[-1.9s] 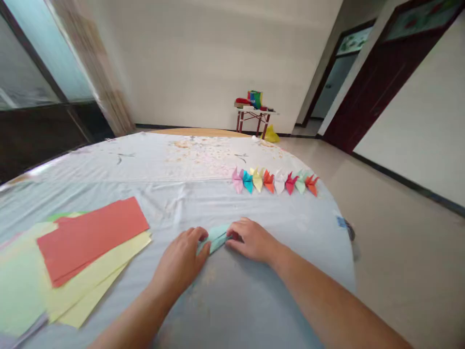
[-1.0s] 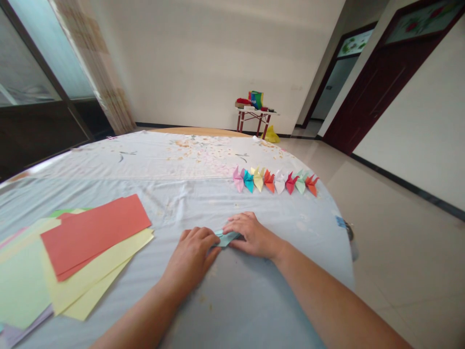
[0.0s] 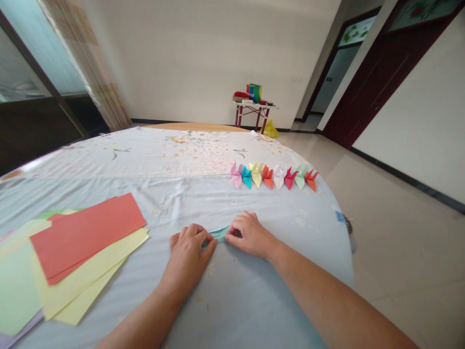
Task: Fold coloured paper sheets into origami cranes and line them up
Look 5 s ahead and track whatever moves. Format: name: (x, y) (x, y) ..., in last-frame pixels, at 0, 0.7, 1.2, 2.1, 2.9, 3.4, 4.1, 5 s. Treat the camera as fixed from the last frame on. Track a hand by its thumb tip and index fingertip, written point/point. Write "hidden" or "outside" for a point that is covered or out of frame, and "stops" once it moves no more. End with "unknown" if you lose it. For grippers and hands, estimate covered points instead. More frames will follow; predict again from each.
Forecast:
light teal folded paper: (219, 235) (218, 234) (217, 236) (220, 235) (218, 229) (205, 224) (206, 227) (209, 232)
left hand: (215, 240)/(214, 243) (215, 239)/(213, 244) (215, 240)/(210, 240) (210, 242)/(214, 232) (218, 234)/(214, 234) (203, 222)/(203, 222) (209, 225)/(206, 224) (212, 225)/(208, 229)
right hand: (226, 239)/(231, 240) (222, 239)/(230, 240) (219, 242)/(229, 237) (234, 234)/(238, 227) (227, 222)/(226, 210) (216, 217)/(217, 221) (214, 222)/(213, 231) (215, 226)/(211, 231)

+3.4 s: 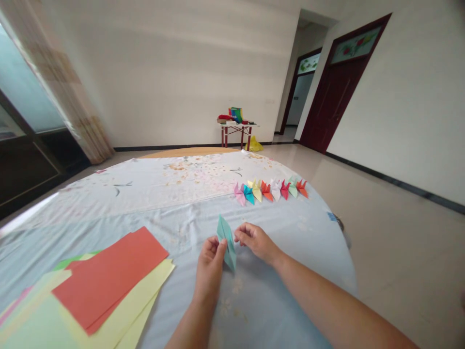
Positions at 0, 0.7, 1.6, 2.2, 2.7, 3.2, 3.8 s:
left hand: (226, 240)/(224, 241) (233, 242)/(228, 242) (235, 242)/(231, 246) (228, 245)/(233, 248) (235, 242)/(238, 240) stops
right hand: (236, 234)/(236, 238) (235, 239)/(234, 247) (237, 241)/(233, 247) (236, 242)/(233, 238) (239, 239)/(236, 235) (241, 238)/(237, 233) (239, 239)/(233, 233)

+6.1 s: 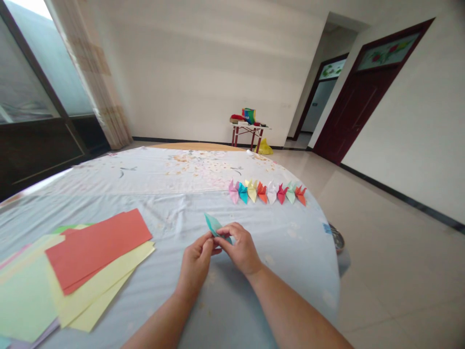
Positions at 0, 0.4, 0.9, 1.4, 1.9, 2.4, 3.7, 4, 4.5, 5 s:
light teal folded paper: (216, 229) (217, 229) (223, 238) (219, 241) (222, 241) (219, 239) (226, 248) stops
left hand: (215, 239)/(221, 233) (217, 238)/(220, 229) (219, 235)/(223, 230) (217, 235)/(211, 238) (220, 240)/(219, 238) (222, 240)/(220, 238) (223, 266)/(234, 252) stops
right hand: (217, 239)/(217, 234) (224, 233)/(220, 229) (226, 232)/(225, 232) (223, 235)/(223, 233) (224, 235)/(224, 233) (221, 238)/(223, 235) (225, 239)/(229, 232) (224, 237)/(230, 231) (221, 223)/(228, 224) (218, 231)/(227, 227)

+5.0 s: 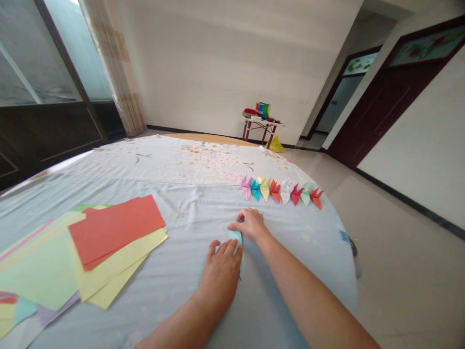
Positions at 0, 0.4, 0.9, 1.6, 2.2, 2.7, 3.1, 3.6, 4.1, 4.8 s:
left hand: (235, 260)/(245, 250) (229, 249)/(241, 244) (235, 248)/(245, 245) (232, 250)/(244, 242) (231, 240)/(226, 224) (231, 230)/(227, 221) (230, 231)/(229, 225) (232, 231)/(231, 227) (241, 239)/(238, 233) (237, 235)/(232, 229)
right hand: (229, 225)/(238, 222) (236, 236)/(245, 233) (234, 252)/(246, 234) (241, 231)/(247, 232) (238, 229)/(241, 234) (241, 236)/(236, 226) (234, 248)/(230, 240) (234, 241)/(234, 238) (238, 232)/(241, 236) (236, 233)/(239, 226)

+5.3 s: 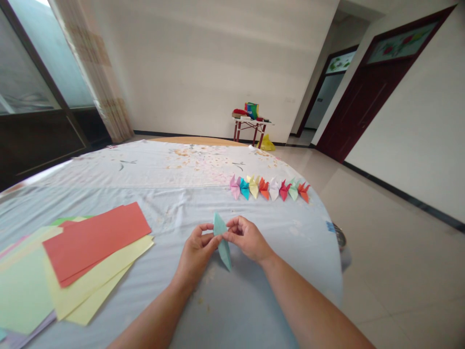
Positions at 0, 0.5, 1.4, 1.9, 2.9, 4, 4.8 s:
light teal folded paper: (222, 241) (222, 241) (230, 244) (230, 244) (229, 240) (220, 230) (221, 224)
left hand: (222, 236)/(216, 229) (222, 235)/(214, 226) (227, 247)/(231, 241) (229, 256)/(234, 245) (225, 244)/(225, 233) (220, 234)/(216, 235) (228, 241)/(223, 230)
right hand: (223, 236)/(227, 228) (223, 236)/(228, 229) (229, 237)/(232, 229) (230, 237)/(235, 230) (230, 237)/(227, 230) (225, 240)/(221, 235) (226, 231)/(228, 230)

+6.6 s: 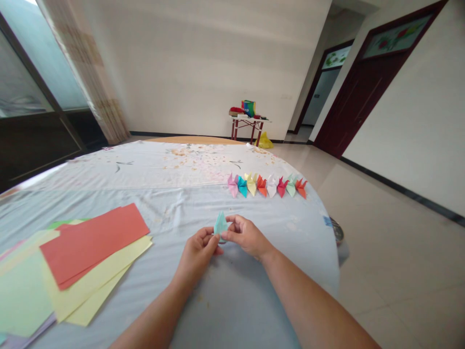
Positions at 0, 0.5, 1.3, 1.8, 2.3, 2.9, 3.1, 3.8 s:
left hand: (223, 234)/(222, 233) (234, 257)/(234, 241) (236, 261)/(234, 242) (234, 261)/(235, 244) (233, 258)/(237, 244) (216, 240)/(214, 232) (207, 231)/(207, 224) (209, 228)/(206, 221)
right hand: (222, 235)/(222, 223) (227, 234)/(227, 223) (224, 231)/(233, 219) (222, 229)/(230, 214) (229, 218)/(234, 223) (225, 225)/(226, 229) (224, 221)/(225, 225) (222, 225)/(226, 228)

